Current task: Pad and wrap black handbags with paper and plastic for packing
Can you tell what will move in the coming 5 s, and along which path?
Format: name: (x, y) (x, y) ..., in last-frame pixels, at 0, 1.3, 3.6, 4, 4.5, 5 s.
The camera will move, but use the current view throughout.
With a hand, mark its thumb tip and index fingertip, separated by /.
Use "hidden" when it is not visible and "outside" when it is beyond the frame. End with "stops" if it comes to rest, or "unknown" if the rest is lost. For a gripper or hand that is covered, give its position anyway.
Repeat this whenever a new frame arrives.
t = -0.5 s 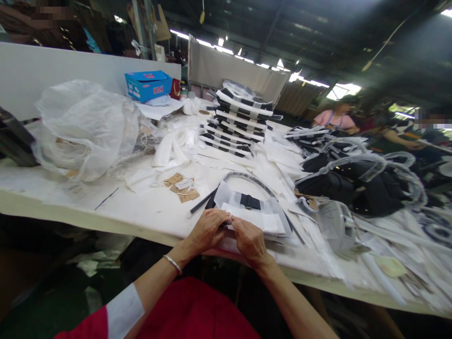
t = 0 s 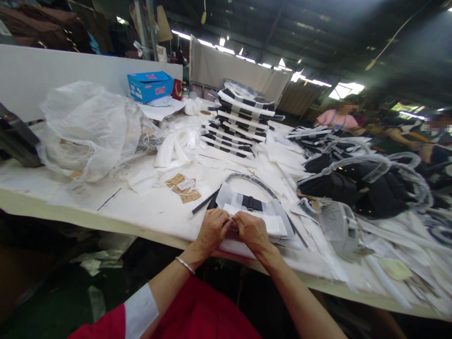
left hand: (231, 221)/(230, 223) (234, 229)/(240, 221) (231, 230)/(238, 222) stops
right hand: (236, 217)/(235, 223) (235, 212)/(237, 213) (353, 249)/(354, 256) (249, 218)/(251, 221) (235, 221)/(234, 215) (230, 218)/(235, 204)

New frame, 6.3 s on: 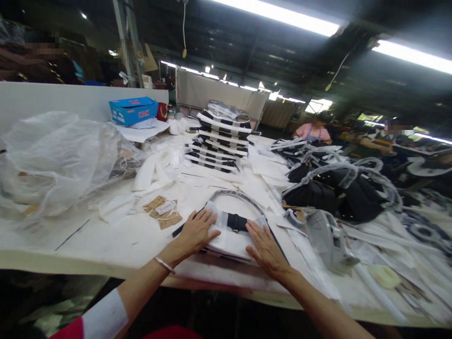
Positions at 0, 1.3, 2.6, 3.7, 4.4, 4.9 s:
black handbag wrapped in white padding: (234, 233) (229, 251) (222, 257) (222, 257) (222, 257) (235, 250)
hang tag with white label and string: hidden hidden (155, 205) (170, 267) (212, 244) (229, 235)
left hand: (218, 230)/(218, 215) (208, 274)/(206, 239) (167, 214)/(167, 216) (199, 233)/(199, 238) (211, 257)/(213, 271) (196, 210)/(200, 211)
right hand: (247, 245)/(245, 224) (252, 252)/(247, 233) (239, 264)/(236, 246) (185, 248)/(187, 241) (222, 230)/(218, 238) (215, 211)/(217, 210)

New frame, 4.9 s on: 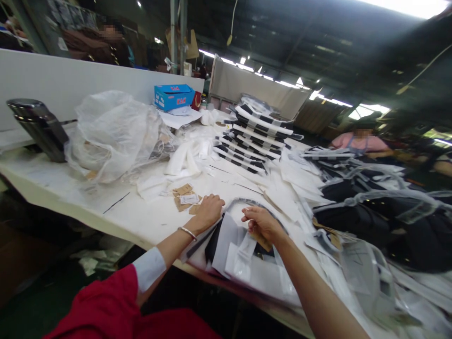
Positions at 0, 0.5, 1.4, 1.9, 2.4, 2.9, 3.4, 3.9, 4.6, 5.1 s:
hang tag with white label and string: (254, 242) (242, 223) (244, 227) hidden hidden hidden hidden hidden hidden hidden
left hand: (221, 206)/(224, 208) (229, 210)/(232, 209) (224, 208)/(226, 211) (228, 210)/(231, 212) (224, 210)/(224, 214) (226, 207)/(223, 212) (227, 213)/(222, 214) (226, 210)/(221, 212) (224, 208)/(222, 210) (219, 216)/(222, 211)
right hand: (242, 212)/(243, 212) (231, 214)/(231, 213) (234, 219)/(235, 219) (232, 217)/(233, 218) (235, 222)/(234, 218) (231, 217)/(233, 211) (229, 214)/(230, 212) (229, 210)/(228, 206) (221, 217)/(222, 216) (224, 214)/(226, 213)

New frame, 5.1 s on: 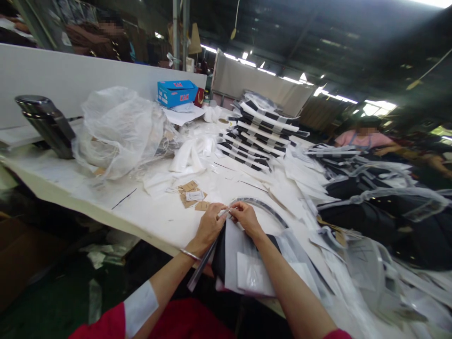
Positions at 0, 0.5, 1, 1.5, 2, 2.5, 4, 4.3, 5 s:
black handbag wrapped in white padding: (260, 258) (262, 259) (261, 259) (260, 260) (264, 260) (266, 260) stops
left hand: (224, 213)/(227, 208) (221, 210)/(219, 213) (211, 225)/(213, 226) (205, 229)/(207, 231) (200, 212)/(201, 212) (190, 200)/(190, 202) (209, 206)/(210, 202) (209, 205)/(210, 203) (208, 207)/(211, 206)
right hand: (229, 210)/(231, 210) (230, 212)/(230, 211) (230, 215)/(221, 204) (230, 213)/(227, 211) (244, 212)/(241, 210) (243, 211)/(240, 208) (276, 206)/(274, 201) (328, 232)/(324, 226) unknown

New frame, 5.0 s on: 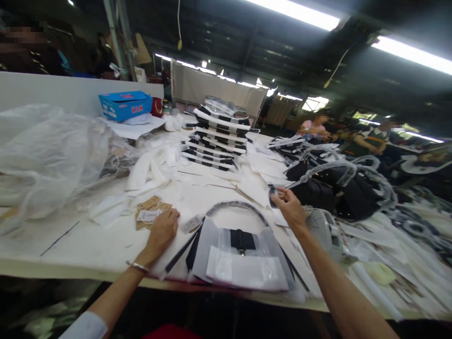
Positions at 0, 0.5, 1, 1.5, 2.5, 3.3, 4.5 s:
coiled strap in plastic wrap: hidden (224, 216) (235, 219) (229, 214) (225, 220) (224, 215) (226, 213)
left hand: (174, 220)/(179, 217) (174, 221)/(179, 218) (174, 220)/(179, 217) (175, 220)/(178, 217) (217, 201)/(220, 197) (222, 208)/(222, 206) (221, 206)/(223, 204)

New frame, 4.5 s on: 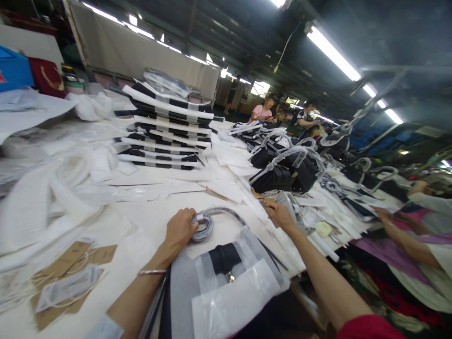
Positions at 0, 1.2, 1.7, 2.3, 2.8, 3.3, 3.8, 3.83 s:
coiled strap in plastic wrap: (201, 227) (199, 229) (200, 228) (197, 230) (195, 231) (194, 234) stops
small brown paper strip: (268, 202) (200, 227) (205, 228) (201, 225) (200, 219) (198, 222) (189, 211) (188, 211)
left hand: (193, 221)/(196, 217) (193, 221)/(195, 216) (195, 220)/(197, 217) (193, 212)/(194, 218) (196, 212)/(198, 220) (197, 213)/(197, 213) (190, 213)/(186, 222) (189, 213)/(186, 222)
right hand: (267, 209)/(264, 210) (206, 227)/(203, 230) (204, 222)/(202, 224) (201, 220)/(193, 215) (202, 220)/(193, 218) (198, 226)/(189, 224) stops

